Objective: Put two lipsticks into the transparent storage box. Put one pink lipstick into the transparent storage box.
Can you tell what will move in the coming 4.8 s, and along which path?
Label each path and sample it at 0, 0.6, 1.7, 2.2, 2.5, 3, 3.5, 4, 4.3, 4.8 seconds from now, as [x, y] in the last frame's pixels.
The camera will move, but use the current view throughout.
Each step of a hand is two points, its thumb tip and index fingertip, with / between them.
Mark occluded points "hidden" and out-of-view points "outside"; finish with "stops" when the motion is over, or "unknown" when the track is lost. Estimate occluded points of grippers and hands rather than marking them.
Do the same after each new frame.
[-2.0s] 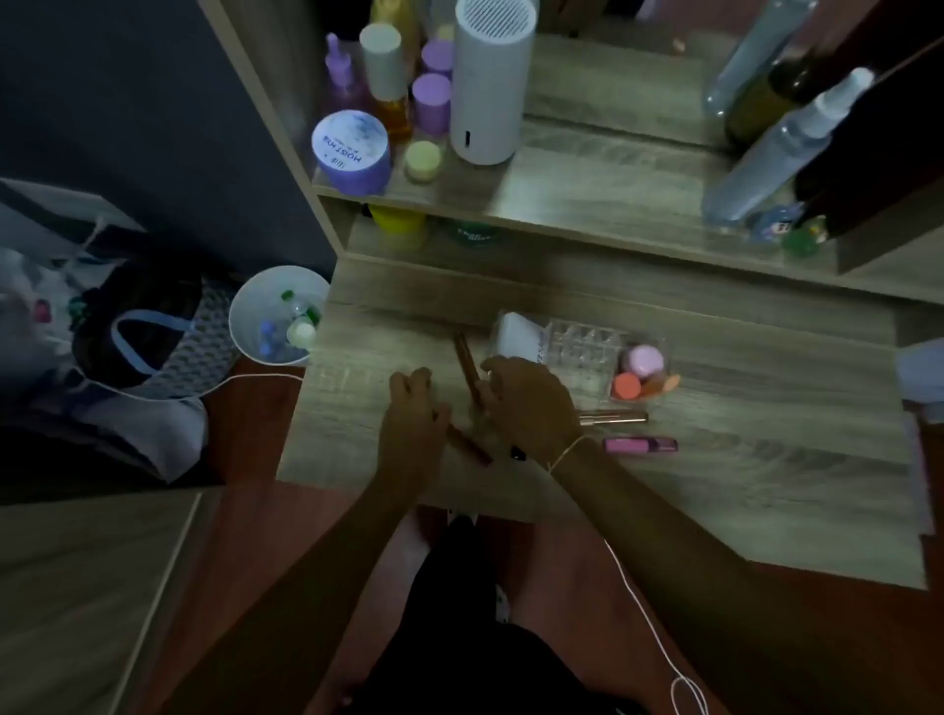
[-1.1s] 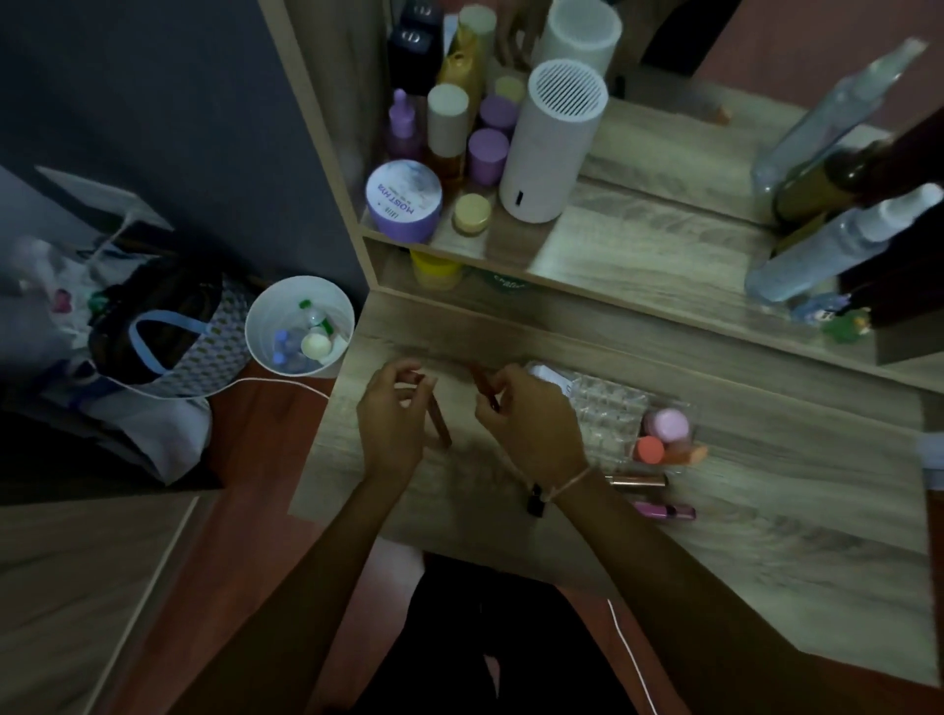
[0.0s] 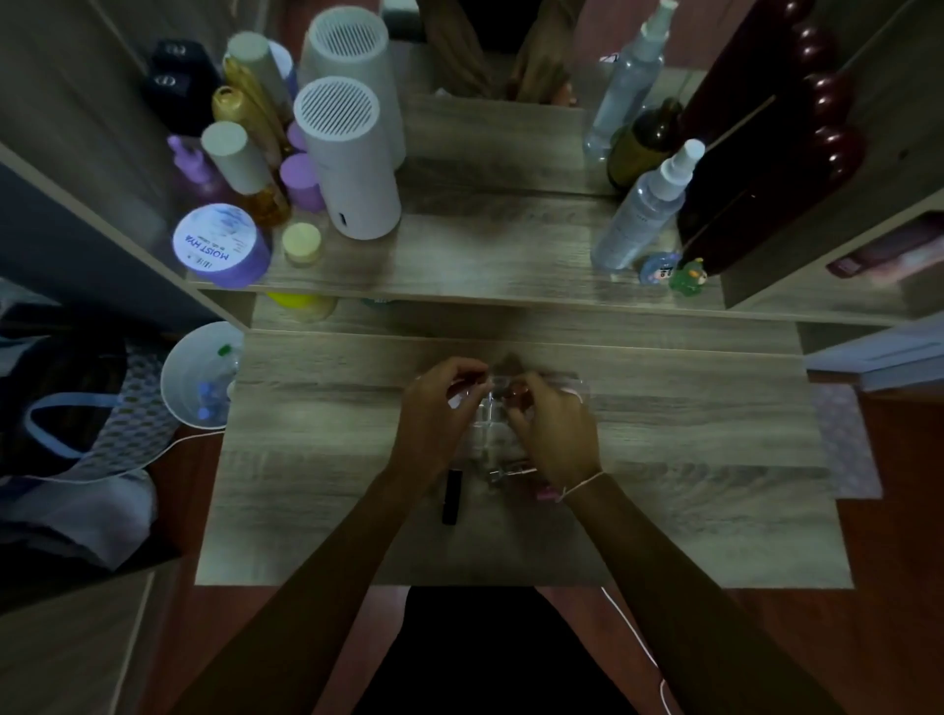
gold lipstick with silver end: [512, 472] [512, 472] [512, 472] [550, 465] [545, 466] [516, 418] [454, 430] [454, 412] [472, 406] [476, 410]
pink lipstick: [549, 494] [549, 494] [549, 494] [570, 489] [580, 493] [590, 408] [551, 378] [536, 385] stops
left hand: [488, 388]/[482, 365] [487, 394]/[480, 371] [554, 489]/[557, 469] [535, 490]/[544, 460] [527, 484]/[541, 460] [511, 439]/[518, 407] [457, 445]/[455, 427] [475, 426]/[461, 402] [489, 415]/[478, 395] [481, 410]/[478, 404]
right hand: [509, 401]/[512, 385] [507, 396]/[512, 375] [591, 491]/[600, 472] [577, 504]/[584, 478] [583, 508]/[585, 492] [568, 416]/[582, 398] [535, 389]/[542, 371] [528, 397]/[531, 385] [528, 397]/[532, 385] [531, 398]/[538, 382]

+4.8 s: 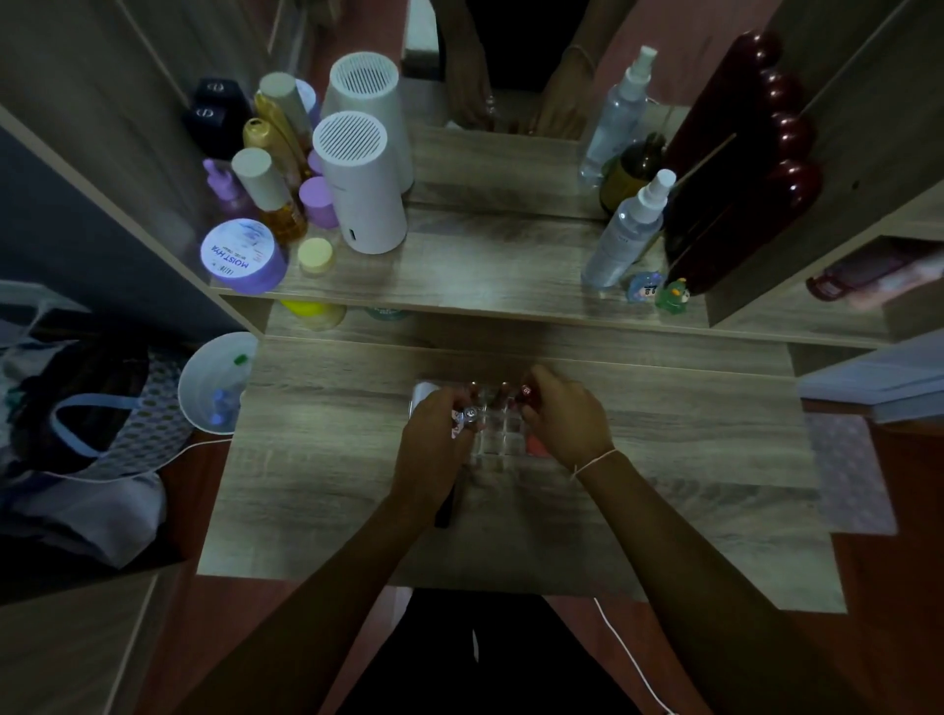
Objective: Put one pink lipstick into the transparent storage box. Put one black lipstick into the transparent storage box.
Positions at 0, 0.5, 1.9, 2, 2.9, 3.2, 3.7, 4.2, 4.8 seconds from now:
black lipstick: [445, 509] [445, 509] [462, 503] [468, 506] [508, 420] [506, 419] [502, 422] stops
left hand: [474, 415]/[471, 409] [477, 415]/[471, 405] [409, 486]/[398, 439] stops
right hand: [522, 406]/[530, 391] [523, 409]/[529, 382] [449, 519]/[455, 496] [456, 512]/[459, 495] [498, 429]/[502, 412] [488, 418]/[500, 409] [495, 431]/[499, 415] [503, 430]/[505, 409] [491, 456]/[487, 411]

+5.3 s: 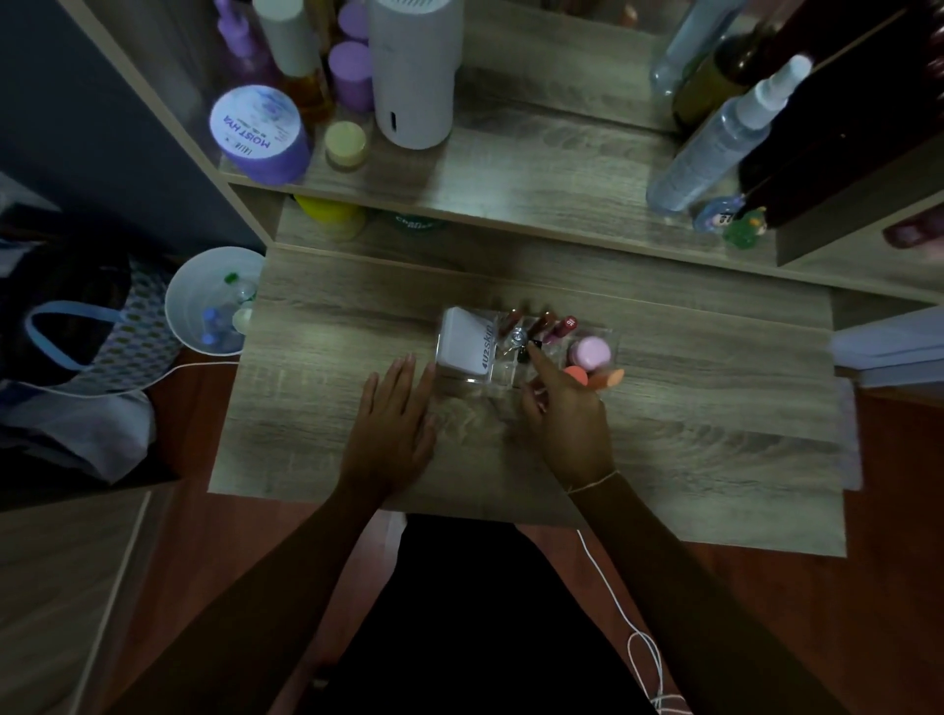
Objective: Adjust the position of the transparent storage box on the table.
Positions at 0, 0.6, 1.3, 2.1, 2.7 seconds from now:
slim brown lipstick: [509, 321] [509, 321] [509, 321] [624, 333] [716, 327]
slim brown lipstick: [540, 324] [540, 324] [540, 324] [658, 338] [755, 329]
gold lipstick with silver end: [515, 339] [515, 339] [515, 339] [637, 348] [731, 341]
pink lipstick: [561, 330] [561, 330] [561, 330] [688, 343] [786, 337]
black lipstick: [529, 349] [530, 349] [530, 349] [632, 358] [720, 352]
transparent storage box: [525, 355] [525, 355] [525, 355] [630, 363] [715, 356]
left hand: [434, 417]/[426, 366] [453, 396]/[427, 341] [460, 400]/[432, 346] [558, 409]/[541, 353] [641, 399]/[627, 345]
right hand: [526, 386]/[528, 343] [577, 412]/[622, 381] [568, 414]/[607, 383] [679, 418]/[707, 390] [762, 407]/[779, 385]

